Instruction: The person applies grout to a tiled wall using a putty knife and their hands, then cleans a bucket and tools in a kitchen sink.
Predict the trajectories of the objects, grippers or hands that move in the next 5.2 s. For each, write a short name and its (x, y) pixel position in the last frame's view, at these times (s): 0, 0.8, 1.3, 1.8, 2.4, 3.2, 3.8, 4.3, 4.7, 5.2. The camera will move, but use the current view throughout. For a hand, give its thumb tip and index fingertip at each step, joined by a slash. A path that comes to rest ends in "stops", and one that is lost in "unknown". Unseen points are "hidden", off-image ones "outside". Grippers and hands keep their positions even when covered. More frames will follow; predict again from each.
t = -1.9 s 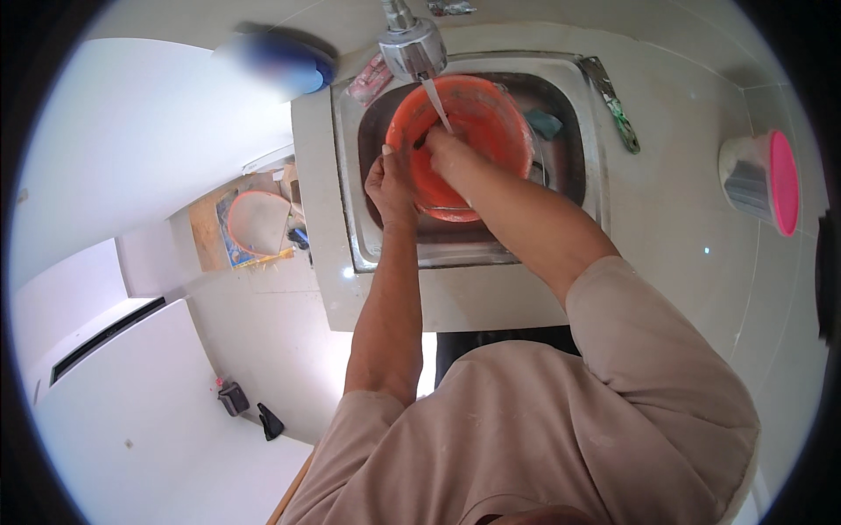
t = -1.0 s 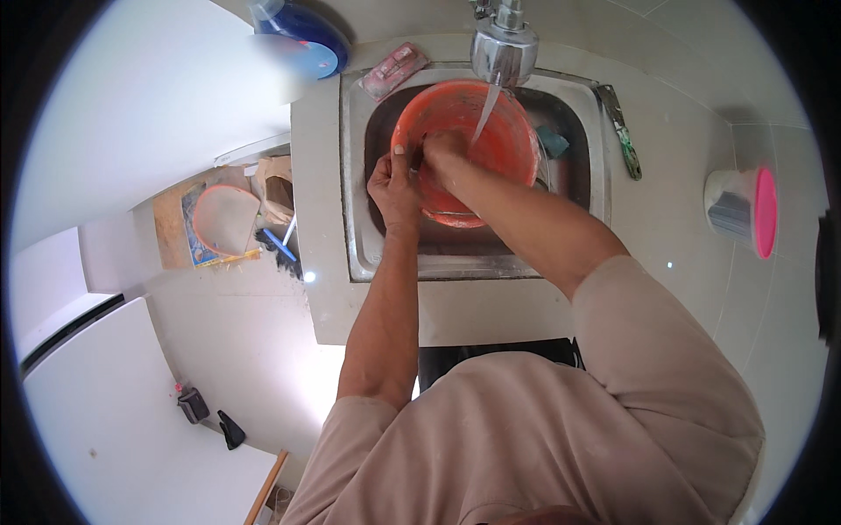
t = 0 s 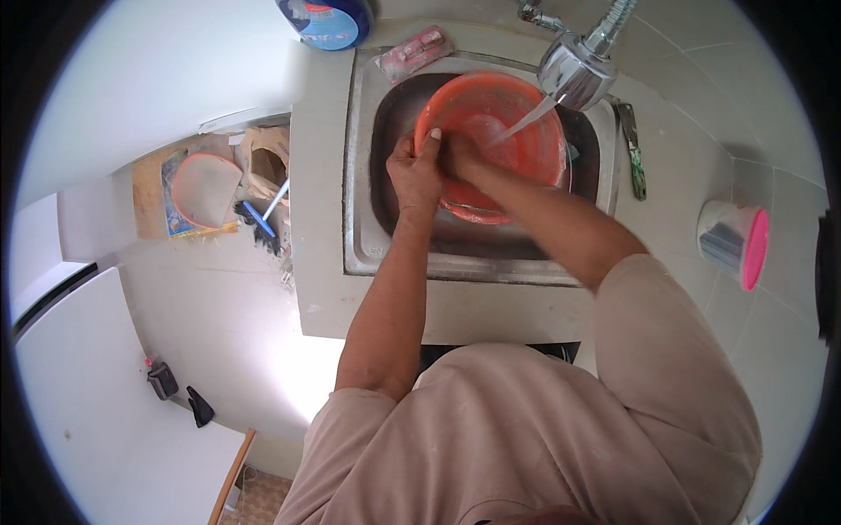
orange plastic bucket: (490, 147) (516, 158) (498, 154) (516, 166) (471, 129) (469, 138) (456, 177) (437, 215) (380, 257) (332, 283)
teal sponge: (572, 154) (572, 154) (572, 154) (572, 154) (572, 154) (572, 154) (572, 154) (538, 143) (460, 137) (480, 122)
small dark brown scraper: hidden hidden hidden (459, 143) (459, 146) (460, 150) (498, 176) (519, 192) stops
left hand: (438, 132)/(437, 133) (446, 154)/(452, 115) (433, 151)/(438, 134) (440, 128)/(449, 138) (450, 165)/(452, 171) (442, 164)/(448, 150) (373, 190)/(373, 168) (339, 244)/(335, 212) (300, 294)/(290, 259) (275, 296)/(262, 266)
right hand: (440, 148)/(442, 143) (481, 158)/(478, 153) (500, 120)/(501, 109) (459, 136)/(451, 131) (420, 172)/(410, 157) (457, 149)/(443, 146) (503, 109)/(493, 98) (532, 156)/(536, 137) (458, 116)/(452, 117) (481, 86)/(475, 86)

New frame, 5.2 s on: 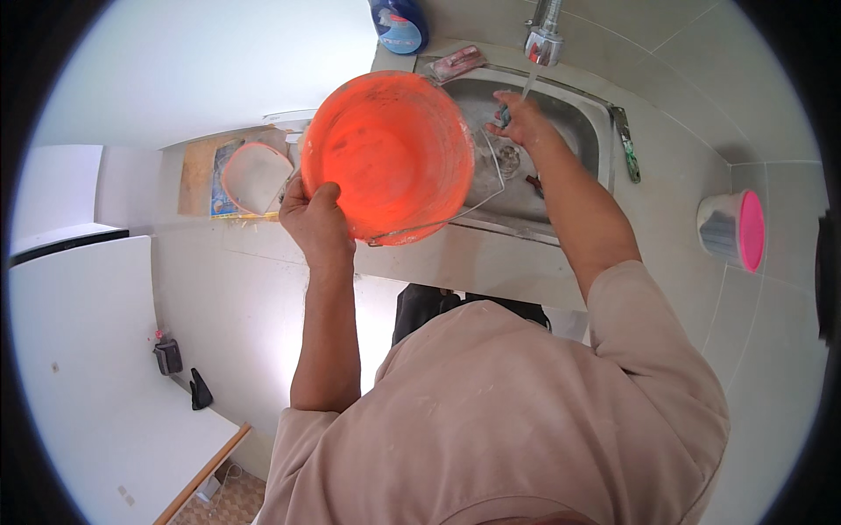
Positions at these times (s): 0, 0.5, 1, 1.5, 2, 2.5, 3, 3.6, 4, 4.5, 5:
orange plastic bucket: (388, 157) (408, 104) (432, 93) (513, 131) (542, 130) (543, 124) (543, 124) (543, 124) (543, 124) (536, 132) (507, 126)
teal sponge: (502, 117) (504, 124) (500, 125) (494, 113) (487, 100) (481, 88) (492, 87) (506, 87) (507, 115) (513, 111) (542, 124)
left hand: (333, 187)/(329, 165) (403, 151)/(406, 166) (422, 141)/(428, 148) (459, 114)/(450, 130) (487, 104)/(477, 98) (507, 106)/(505, 104) (528, 111)/(524, 127) (504, 89)/(519, 93) (494, 110)/(508, 108) (498, 153)/(488, 160) (468, 148)/(463, 145)
right hand: (504, 93)/(499, 94) (504, 109)/(501, 110) (497, 115)/(491, 111) (571, 126)/(561, 127) (588, 123)/(592, 110) (471, 88)/(478, 87) (455, 75)/(459, 68) (502, 94)/(499, 82) (506, 104)/(502, 107) (506, 98)/(508, 104) (571, 119)/(582, 108)

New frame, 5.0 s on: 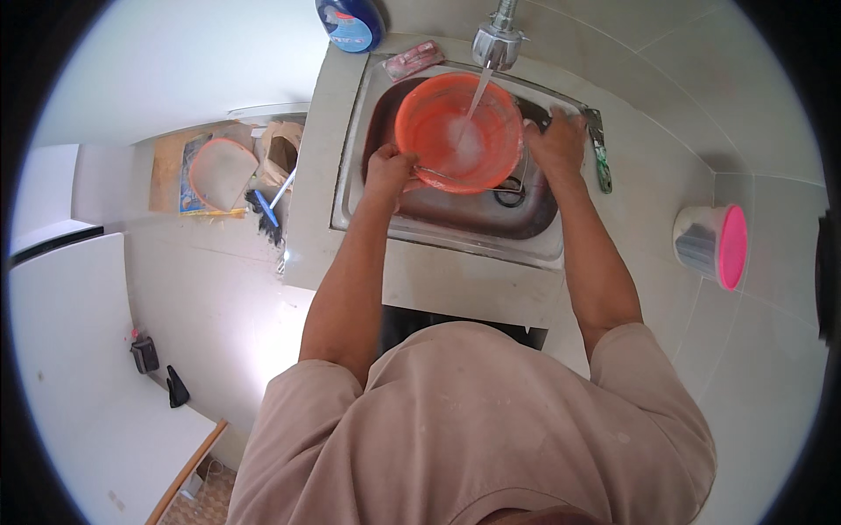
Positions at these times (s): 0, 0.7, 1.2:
orange plastic bucket: (459, 133) (485, 139) (541, 158)
teal sponge: (499, 128) (547, 156) (517, 228)
left hand: (419, 154)/(415, 150) (441, 159)/(442, 149) (500, 157)/(503, 149)
right hand: (535, 122)/(549, 109) (527, 153)/(542, 144) (498, 223)/(515, 209)

